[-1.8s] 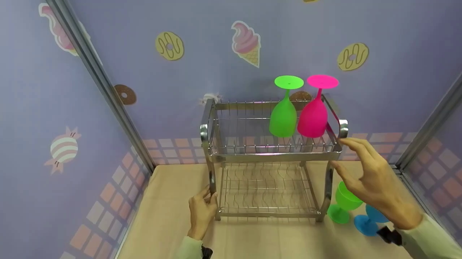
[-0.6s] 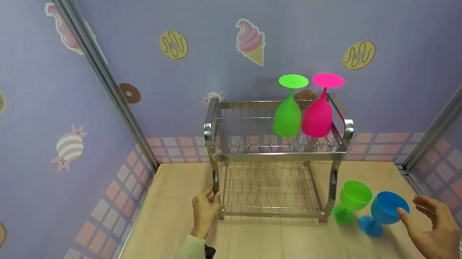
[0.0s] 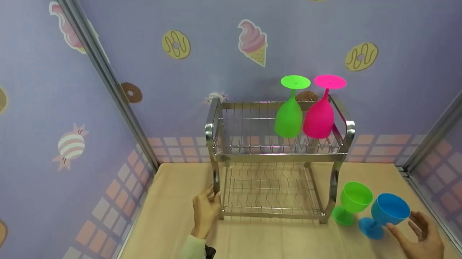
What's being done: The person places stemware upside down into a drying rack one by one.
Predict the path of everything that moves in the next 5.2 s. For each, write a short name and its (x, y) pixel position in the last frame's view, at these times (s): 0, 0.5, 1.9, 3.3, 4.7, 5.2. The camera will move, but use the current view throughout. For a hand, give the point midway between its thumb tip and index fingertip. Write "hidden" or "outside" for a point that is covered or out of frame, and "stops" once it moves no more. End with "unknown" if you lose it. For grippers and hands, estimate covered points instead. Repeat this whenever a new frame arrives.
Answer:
blue plastic goblet: (385, 214) (386, 214) (394, 212) (361, 206) (308, 212) (306, 210)
left hand: (217, 186) (216, 186) (215, 186) (244, 192) (282, 203) (283, 202)
right hand: (402, 213) (388, 213) (390, 208) (350, 203) (301, 210) (297, 209)

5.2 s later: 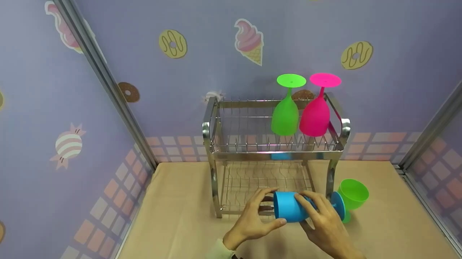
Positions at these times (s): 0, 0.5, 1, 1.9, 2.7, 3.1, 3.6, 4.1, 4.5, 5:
blue plastic goblet: (301, 206) (297, 204) (283, 196) (289, 199) (291, 201) (286, 193) (282, 178) (275, 166) (270, 148) (261, 120)
left hand: (280, 199) (276, 196) (261, 190) (267, 196) (240, 187) (215, 182) stops
right hand: (294, 206) (293, 203) (293, 206) (290, 194) (290, 194) (284, 188) (276, 173) (270, 162) (266, 144) (258, 114)

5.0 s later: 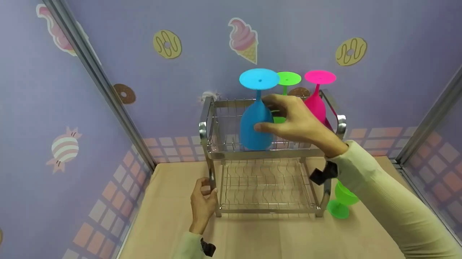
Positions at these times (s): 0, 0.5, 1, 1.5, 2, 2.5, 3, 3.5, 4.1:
blue plastic goblet: (257, 118) (252, 101) (248, 105) (248, 108) (251, 108) stops
right hand: (254, 112) (249, 95) (245, 97) (246, 101) (249, 100) (250, 102) (261, 112) (287, 134) (334, 167)

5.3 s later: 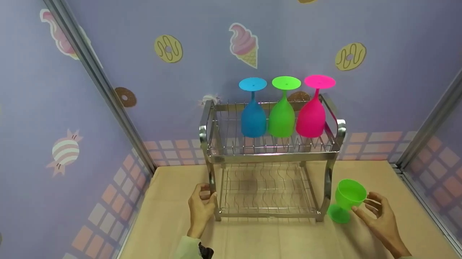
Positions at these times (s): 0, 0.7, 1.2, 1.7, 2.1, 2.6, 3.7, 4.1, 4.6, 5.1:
green plastic goblet: (347, 199) (343, 200) (344, 200) (352, 200) (357, 200) (344, 204) (304, 210) (299, 211) (299, 213) (294, 208)
left hand: (211, 187) (211, 187) (212, 187) (211, 187) (211, 188) (226, 191) (268, 207) (275, 207) (275, 209) (269, 206)
right hand: (358, 196) (344, 196) (344, 195) (351, 196) (355, 197) (337, 199) (302, 207) (294, 209) (293, 211) (296, 216)

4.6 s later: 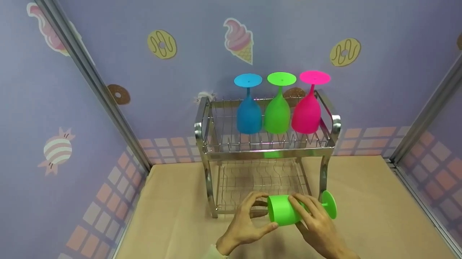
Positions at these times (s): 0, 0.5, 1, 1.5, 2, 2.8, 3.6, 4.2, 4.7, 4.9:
green plastic goblet: (295, 209) (289, 204) (291, 205) (295, 208) (296, 209) (302, 206) (289, 153) (250, 120) (227, 106) (222, 103)
left hand: (271, 205) (265, 202) (267, 203) (270, 206) (271, 209) (242, 195) (207, 177) (211, 181) stops
right hand: (289, 207) (292, 212) (296, 206) (298, 203) (296, 204) (300, 200) (284, 151) (246, 117) (222, 103) (217, 100)

